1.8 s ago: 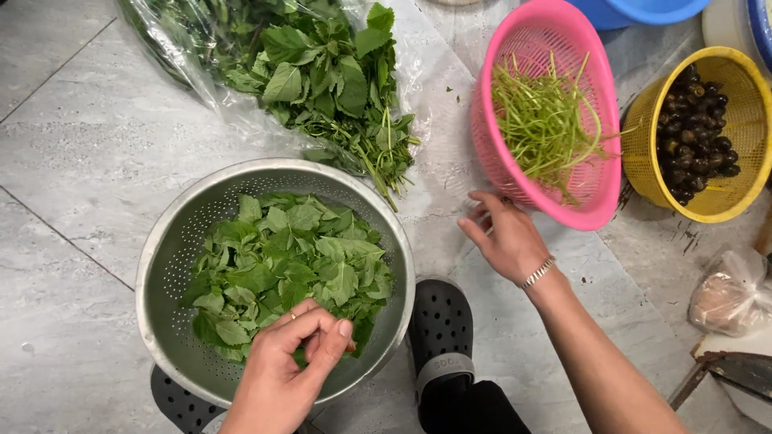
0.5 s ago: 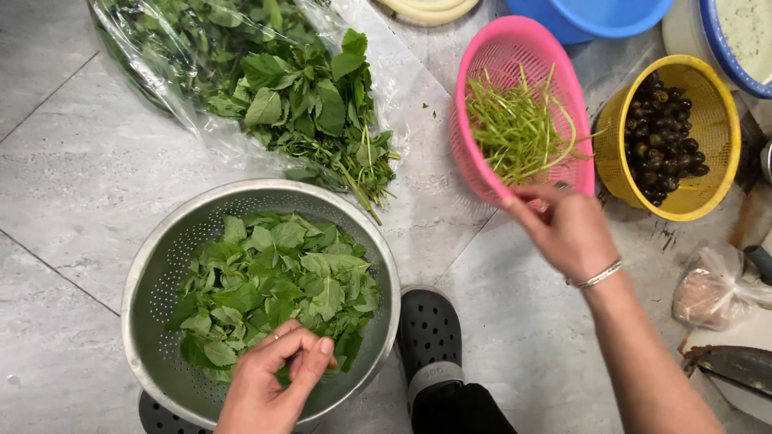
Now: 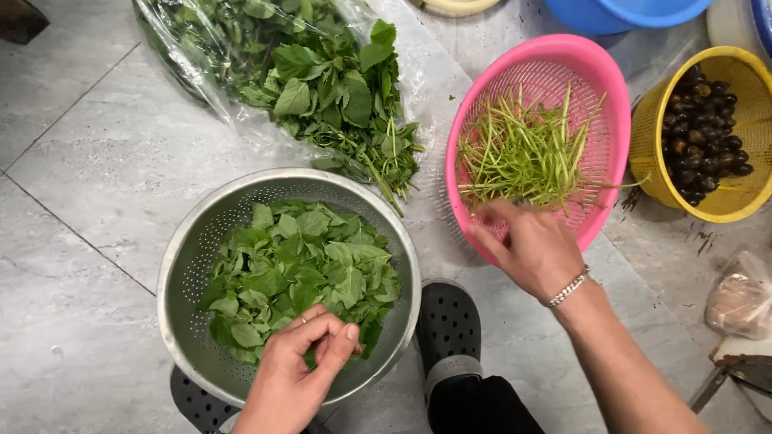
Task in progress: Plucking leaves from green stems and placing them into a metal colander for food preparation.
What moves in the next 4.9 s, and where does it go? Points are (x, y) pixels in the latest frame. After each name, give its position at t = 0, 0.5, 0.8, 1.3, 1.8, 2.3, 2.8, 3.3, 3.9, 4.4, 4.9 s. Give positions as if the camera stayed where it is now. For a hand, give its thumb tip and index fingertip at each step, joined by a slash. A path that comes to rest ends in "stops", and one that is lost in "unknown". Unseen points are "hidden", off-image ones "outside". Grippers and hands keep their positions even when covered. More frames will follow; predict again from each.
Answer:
leafy green stem: (372, 169) (372, 169) (367, 171) (362, 168) (369, 127) (360, 120) (367, 85) (396, 88) (390, 87) (339, 128) (413, 155)
left hand: (357, 337)/(347, 364) (358, 338)/(354, 360) (361, 336)/(358, 357) (363, 333)/(357, 354) (369, 337)/(359, 360) (363, 343)/(353, 366) (362, 338)/(351, 361) (338, 328)/(338, 348) (347, 321)/(350, 339) (354, 203)/(361, 167) (343, 178)/(337, 150)
right hand: (474, 231)/(479, 224) (403, 215)/(398, 208) (403, 218)/(405, 205) (405, 210)/(399, 212) (495, 157)/(486, 180) (436, 166)/(444, 176) (444, 171)/(454, 176) (450, 161)/(460, 169) (463, 158)/(468, 172) (474, 214)/(464, 223) (595, 232)/(556, 247)

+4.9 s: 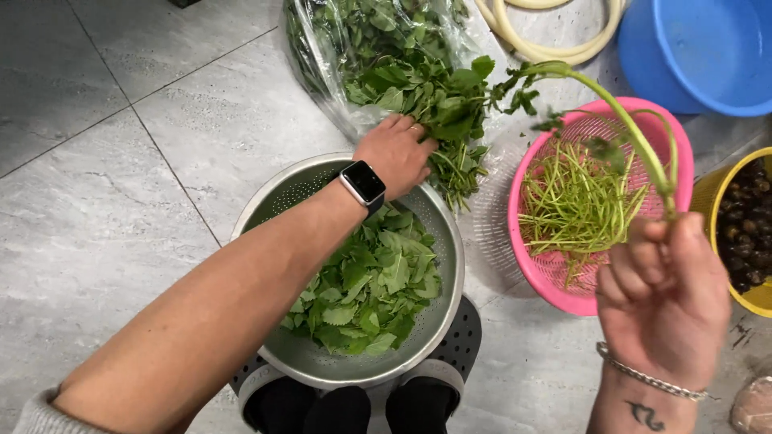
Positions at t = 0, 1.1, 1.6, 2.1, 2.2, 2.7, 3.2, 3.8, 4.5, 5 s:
leafy green stem: (609, 101) (473, 162) (478, 215) (513, 230) (519, 230) (505, 231) (497, 233) stops
left hand: (425, 168)/(425, 143) (466, 254)/(468, 244) (444, 289)/(445, 284) (444, 282)/(439, 276) (425, 256)/(425, 253) (435, 256)/(437, 238) (427, 265)/(427, 250) (427, 268)/(433, 257) (426, 277)/(426, 262) (428, 271)/(426, 262)
right hand: (692, 224)/(654, 231) (476, 268)/(462, 252) (446, 245)/(469, 216) (469, 255)/(477, 239) (473, 254)/(481, 240) (466, 261)/(474, 247) (462, 263)/(466, 255) stops

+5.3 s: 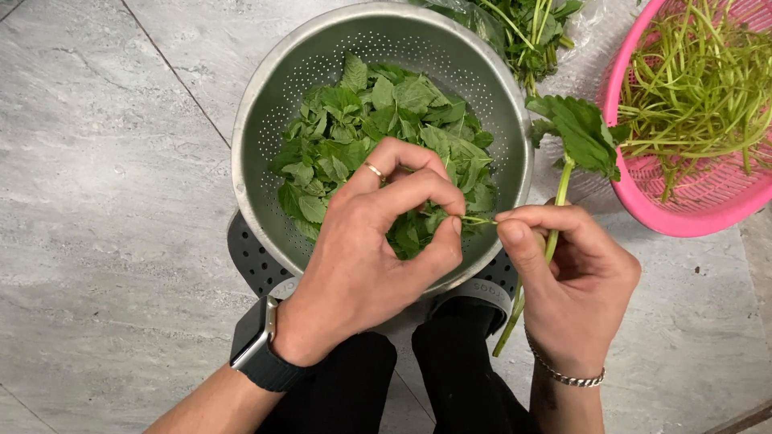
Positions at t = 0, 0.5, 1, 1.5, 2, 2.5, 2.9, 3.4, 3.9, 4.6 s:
leafy green stem: (561, 195) (566, 195) (564, 195) (559, 195) (558, 199) (556, 198) (559, 199) (566, 206) (581, 207) (557, 193)
left hand: (453, 238)/(459, 224) (433, 220)/(436, 203) (462, 243)/(459, 225) (462, 239)/(460, 227) (458, 240)/(463, 204) (464, 241)/(465, 225) (445, 210)/(449, 199) (454, 230)/(457, 185) (452, 229)/(461, 180) (464, 232)/(465, 216)
right hand: (503, 228)/(510, 220) (507, 225)/(518, 216) (506, 227)/(514, 222) (505, 226)/(511, 224) (513, 228)/(519, 223) (509, 229)/(514, 224) (521, 225)/(523, 222) (541, 225)/(546, 210) (500, 228)/(527, 210) (483, 227)/(497, 202)

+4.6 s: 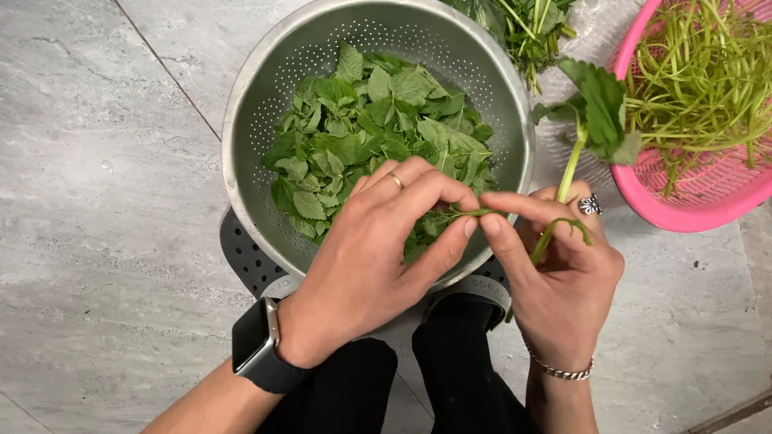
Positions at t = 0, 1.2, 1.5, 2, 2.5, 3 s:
leafy green stem: (564, 190) (580, 192) (580, 191) (586, 191) (479, 202) (476, 205)
left hand: (467, 232)/(468, 214) (459, 233)/(460, 219) (454, 235)/(454, 224) (426, 212)/(431, 183) (459, 212)/(476, 206) (466, 229)/(469, 218)
right hand: (486, 224)/(501, 198) (492, 227)/(499, 222) (485, 232)/(493, 224) (490, 232)/(498, 223) (416, 306)/(427, 279) (510, 247)/(505, 192)

